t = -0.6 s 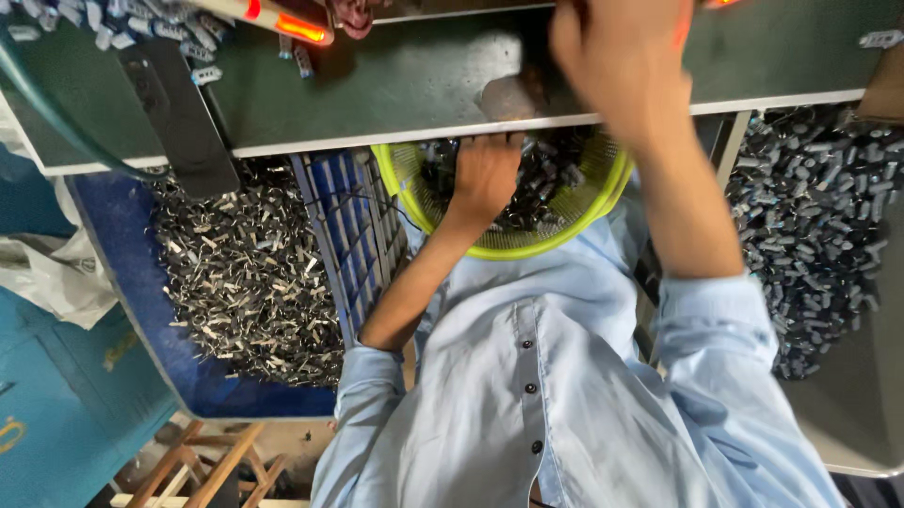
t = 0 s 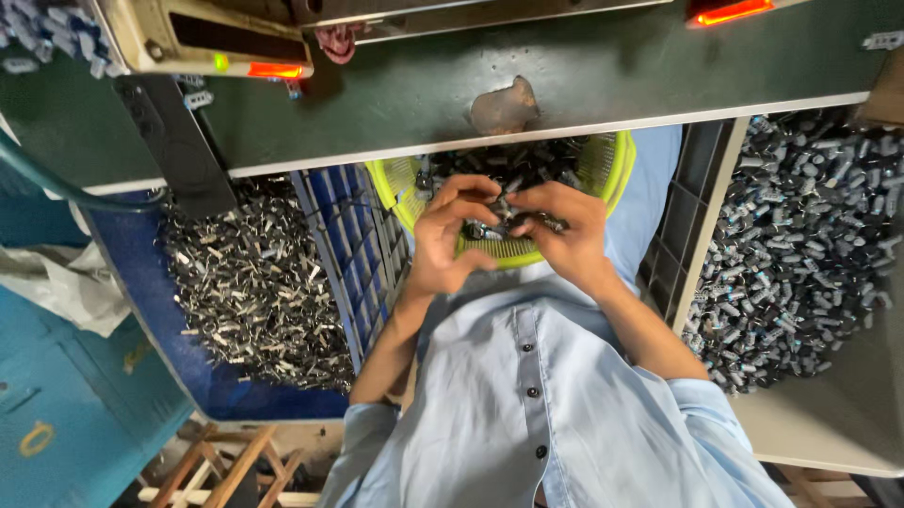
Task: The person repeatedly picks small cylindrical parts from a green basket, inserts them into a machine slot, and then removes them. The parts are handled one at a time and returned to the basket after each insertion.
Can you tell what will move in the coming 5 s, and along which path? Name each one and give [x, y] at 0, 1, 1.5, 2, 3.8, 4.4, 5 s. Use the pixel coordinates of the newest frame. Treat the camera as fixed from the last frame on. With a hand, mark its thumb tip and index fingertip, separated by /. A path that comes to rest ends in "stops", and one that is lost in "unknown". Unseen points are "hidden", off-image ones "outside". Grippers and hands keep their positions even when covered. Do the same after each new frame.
small grey cylindrical part: [506, 210] [537, 170] hidden hidden hidden hidden hidden
left hand: [501, 258]/[494, 223] [410, 291]/[402, 277] [468, 228]/[470, 223] [505, 150]/[505, 134] [419, 233]/[442, 236] [483, 218]/[476, 208] [488, 220]/[482, 210]
right hand: [516, 226]/[515, 201] [539, 166]/[569, 157] outside/[564, 10] [565, 48]/[553, 37] [596, 32]/[563, 36] [518, 203]/[532, 190] [578, 18]/outside

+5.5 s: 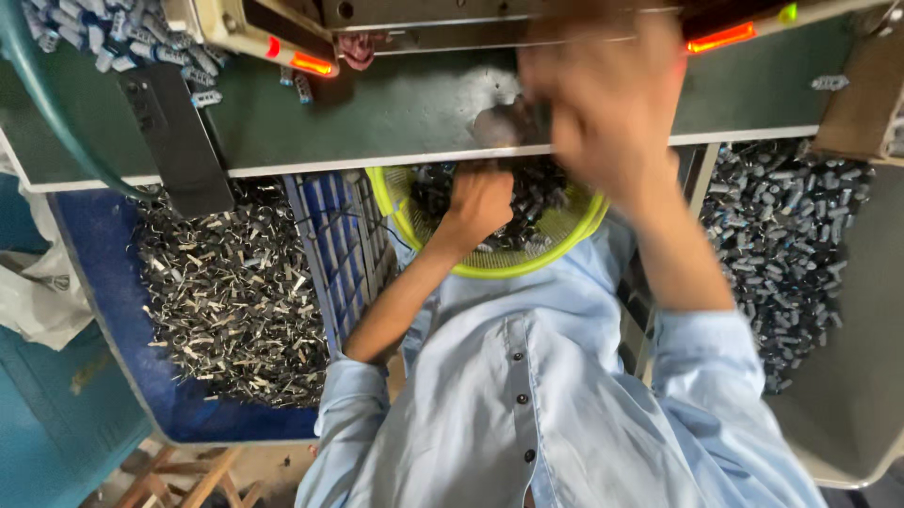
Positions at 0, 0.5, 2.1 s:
left hand: [500, 199]/[500, 190] [499, 196]/[497, 182] [432, 240]/[446, 252]
right hand: [571, 101]/[562, 97] [539, 201]/[532, 192] [584, 31]/[564, 26]

